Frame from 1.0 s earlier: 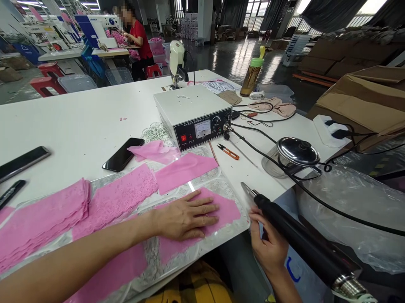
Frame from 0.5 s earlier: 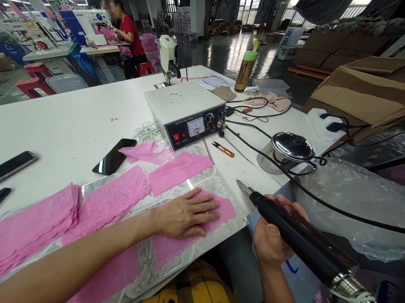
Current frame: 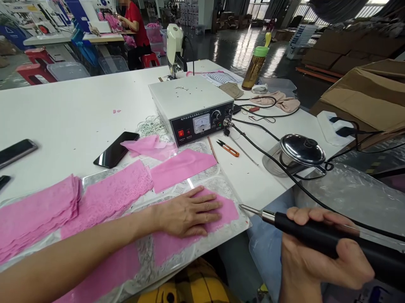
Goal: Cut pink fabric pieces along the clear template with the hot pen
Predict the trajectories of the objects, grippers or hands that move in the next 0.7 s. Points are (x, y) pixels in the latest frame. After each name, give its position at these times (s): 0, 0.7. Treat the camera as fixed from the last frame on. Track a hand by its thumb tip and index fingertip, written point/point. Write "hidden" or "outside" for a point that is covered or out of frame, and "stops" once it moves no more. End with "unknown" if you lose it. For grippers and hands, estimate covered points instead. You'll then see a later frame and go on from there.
right hand: (334, 241)/(328, 222) (328, 247)/(319, 229)

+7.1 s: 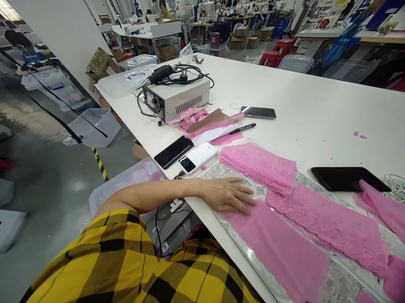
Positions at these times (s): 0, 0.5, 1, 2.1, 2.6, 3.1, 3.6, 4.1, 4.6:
black hot pen with metal tip: hidden hidden (298, 254) (266, 228) (272, 230) (283, 225) (287, 225) outside (397, 254)
left hand: (239, 211)/(248, 218) (225, 192)/(241, 205) (207, 197)/(227, 208) (211, 200)/(225, 214) (210, 199)/(225, 211) (211, 200)/(223, 211) (211, 199)/(223, 209) (232, 211)/(244, 214) (246, 221)/(252, 219)

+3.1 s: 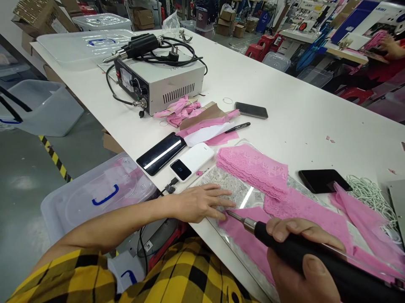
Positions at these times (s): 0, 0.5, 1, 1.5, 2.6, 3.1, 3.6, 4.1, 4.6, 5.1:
black hot pen with metal tip: (311, 258) (320, 261) outside outside (366, 263) (353, 263) (342, 264) outside outside outside
left hand: (209, 210)/(223, 222) (210, 209)/(222, 220) (236, 225)/(248, 228) (249, 234)/(254, 229) (216, 230)/(228, 224) (212, 232)/(224, 226) (210, 232)/(223, 227) (211, 221)/(231, 225) (247, 230)/(259, 221) (244, 227)/(256, 222)
right hand: (308, 254)/(306, 240) (304, 248)/(303, 238) (379, 254)/(381, 245) (355, 240)/(357, 233) (341, 242)/(342, 237) (331, 242)/(331, 236) (318, 242)/(316, 234) outside (404, 286)/outside (403, 283)/outside

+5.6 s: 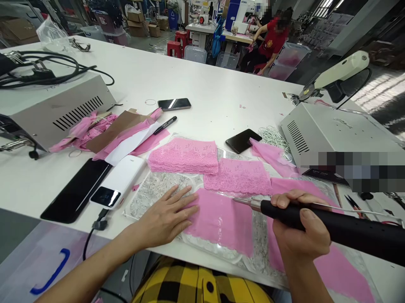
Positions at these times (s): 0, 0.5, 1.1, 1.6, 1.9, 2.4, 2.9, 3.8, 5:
black hot pen with metal tip: (329, 226) (357, 231) (363, 240) (382, 249) (377, 245) (372, 241) (381, 251) (393, 275) outside
left hand: (189, 220)/(201, 208) (188, 218)/(202, 207) (223, 230)/(233, 221) (245, 235)/(249, 217) (247, 235)/(251, 217) (250, 234)/(252, 218) (250, 234)/(252, 220) (250, 234)/(252, 219) (263, 239)/(263, 225)
right hand: (299, 211)/(300, 202) (318, 214)/(318, 204) (342, 230)/(339, 216) (348, 230)/(348, 218) (338, 226)/(340, 214) (329, 221)/(331, 213) (349, 237)/(346, 224) (372, 264)/(361, 248) outside

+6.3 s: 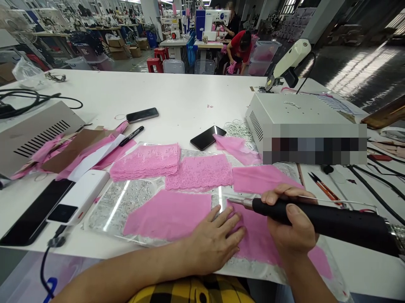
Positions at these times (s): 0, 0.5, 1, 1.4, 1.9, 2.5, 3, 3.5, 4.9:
black hot pen with metal tip: (320, 221) (355, 227) outside outside outside outside outside outside outside
left hand: (241, 250)/(245, 230) (241, 247)/(245, 229) (267, 249)/(271, 229) (272, 251)/(275, 227) (270, 250)/(276, 228) (228, 235)/(245, 222) (229, 239)/(244, 223) (227, 241)/(242, 226) (223, 247)/(235, 230)
right hand: (287, 205)/(288, 197) (314, 208)/(316, 199) outside (403, 255)/outside (392, 244)/(395, 239) outside outside outside outside

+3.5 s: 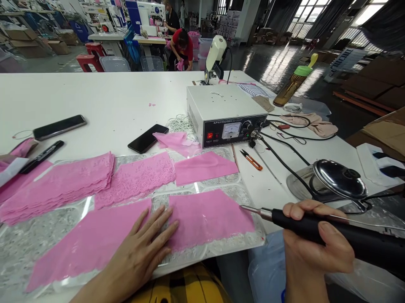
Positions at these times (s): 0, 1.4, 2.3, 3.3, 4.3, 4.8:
black hot pen with metal tip: (334, 235) (291, 214) (256, 204) (223, 215) (219, 225) (226, 223)
left hand: (168, 243)/(180, 222) (164, 252)/(175, 229) (169, 264)/(177, 235) (164, 283)/(173, 255) (164, 289)/(174, 260) (162, 287)/(173, 259)
right hand: (321, 228)/(317, 215) (286, 209)/(285, 200) (245, 199)/(248, 189) (213, 210)/(214, 200) (214, 220)/(211, 210) (224, 221)/(219, 207)

